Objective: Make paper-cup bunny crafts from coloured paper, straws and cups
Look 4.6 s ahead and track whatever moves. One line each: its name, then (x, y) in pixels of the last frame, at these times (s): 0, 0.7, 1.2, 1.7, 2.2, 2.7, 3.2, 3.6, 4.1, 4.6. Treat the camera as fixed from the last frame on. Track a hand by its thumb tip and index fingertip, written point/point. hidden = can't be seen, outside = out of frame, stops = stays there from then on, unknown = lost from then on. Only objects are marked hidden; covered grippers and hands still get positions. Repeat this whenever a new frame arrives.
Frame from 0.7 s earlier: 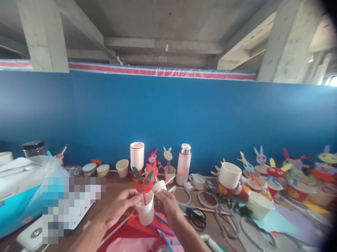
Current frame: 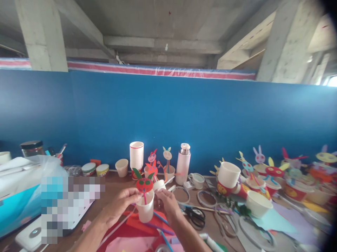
white paper cup with red bunny face, green ears and straws: (145, 207) (143, 204) (138, 203) (145, 196) (142, 197) (140, 202) (141, 199) (145, 206) (140, 203) (141, 202)
left hand: (143, 195)/(145, 198) (138, 193)/(144, 193) (132, 190)/(136, 190) (125, 179)/(132, 179) (142, 191)/(133, 173) (141, 190)/(131, 172) (145, 191)/(131, 171) (143, 190)/(137, 173) (140, 193)/(133, 174) (136, 190)/(131, 173)
right hand: (155, 190)/(158, 196) (154, 190)/(152, 196) (146, 202)/(145, 201) (142, 205)/(143, 194) (142, 210)/(142, 196) (171, 218)/(169, 221) (174, 232)/(171, 236) (177, 220)/(174, 217) (175, 222)/(172, 214) (172, 226)/(169, 234)

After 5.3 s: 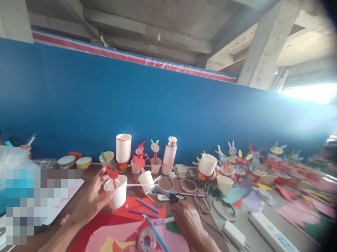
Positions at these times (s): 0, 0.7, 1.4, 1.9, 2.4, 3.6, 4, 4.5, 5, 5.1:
white paper cup with red bunny face, green ears and straws: (116, 193) (116, 194) (112, 189) (119, 190) (124, 194) (120, 194) (117, 192) (116, 191) (117, 181) (120, 179)
black-handled scissors: (174, 198) (172, 199) (159, 198) (147, 197) (150, 194) (150, 197) (154, 193) (152, 202) (150, 211) (151, 209)
left hand: (117, 185)/(110, 169) (115, 187)/(105, 168) (106, 178)/(96, 168) (112, 181)/(101, 171) (119, 186)/(109, 174) (116, 185)/(111, 172) (116, 185)/(114, 174) (116, 185)/(112, 175) (116, 173)/(112, 168) (118, 171)/(115, 169)
right hand: (176, 209)/(174, 215) (182, 202)/(175, 199) (164, 214)/(155, 203) (148, 208)/(141, 203) (150, 203)/(146, 194) (146, 204)/(143, 201) (154, 204)/(152, 192) unknown

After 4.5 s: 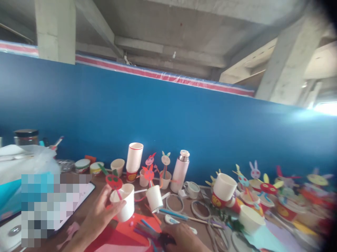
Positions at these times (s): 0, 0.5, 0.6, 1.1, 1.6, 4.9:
white paper cup with red bunny face, green ears and straws: (124, 203) (126, 192) (128, 190) (136, 194) (140, 197) (134, 191)
black-handled scissors: (159, 222) (156, 233) (157, 231) (170, 227) (170, 227) (151, 212)
left hand: (125, 196)/(122, 185) (126, 183)/(122, 177) (127, 181)/(125, 179) (135, 184)/(132, 181) (132, 191)/(141, 181) (140, 187)/(132, 185)

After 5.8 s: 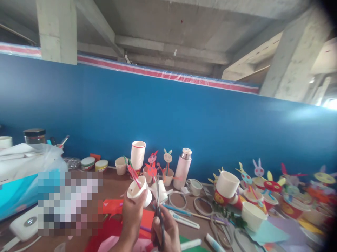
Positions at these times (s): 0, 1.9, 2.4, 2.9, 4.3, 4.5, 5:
white paper cup with red bunny face, green ears and straws: (141, 193) (132, 225) (139, 225) (144, 219) (142, 222) (142, 221) (146, 217)
black-handled scissors: (158, 211) (166, 232) stops
left hand: (147, 187)/(141, 183) (123, 204)/(128, 206) unknown
right hand: (155, 216)/(153, 205) (173, 214)/(167, 215) (142, 230)/(150, 209) (149, 220)/(148, 214) (147, 224)/(146, 228) (146, 225)/(145, 229) (151, 220)/(150, 224)

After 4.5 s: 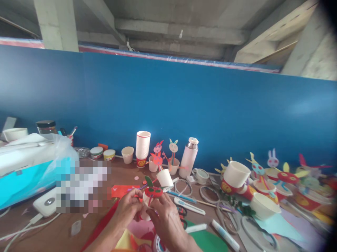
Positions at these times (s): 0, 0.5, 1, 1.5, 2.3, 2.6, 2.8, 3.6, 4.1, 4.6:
white paper cup with red bunny face, green ears and straws: (148, 206) (152, 202) (151, 208) (148, 195) (151, 211) (152, 214) (153, 214) (152, 223) (151, 216) (152, 213)
left hand: (142, 206)/(142, 199) (148, 199)/(146, 195) (148, 199)/(149, 193) (138, 192)/(138, 187) (141, 201)/(144, 200) (142, 203)/(144, 204) (143, 205)/(145, 205) (145, 208)/(143, 206) (147, 204)/(144, 208) (145, 205)/(145, 208)
right hand: (152, 210)/(151, 213) (157, 205)/(155, 209) (154, 206)/(153, 208) (172, 181)/(168, 181) (167, 188)/(163, 193) (166, 191)/(162, 193) (167, 189)/(164, 193) (165, 193)/(164, 199) (163, 191)/(163, 198) (161, 190)/(162, 199)

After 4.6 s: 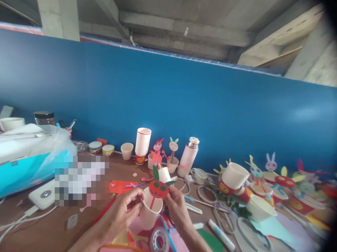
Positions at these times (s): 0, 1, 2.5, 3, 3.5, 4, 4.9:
white paper cup with red bunny face, green ears and straws: (150, 210) (150, 209) (155, 222) (159, 218) (158, 217) (157, 222) (158, 217)
left hand: (144, 202)/(144, 205) (145, 202)/(150, 195) (148, 208)/(154, 201) (148, 208)/(149, 209) (148, 212)/(147, 207) (147, 213)/(147, 215) (149, 204)/(149, 197)
right hand: (160, 188)/(161, 197) (160, 197)/(156, 191) (162, 203)/(154, 199) (164, 196)/(157, 194) (166, 196)/(159, 194) (165, 198)/(157, 195) (162, 198)/(156, 192)

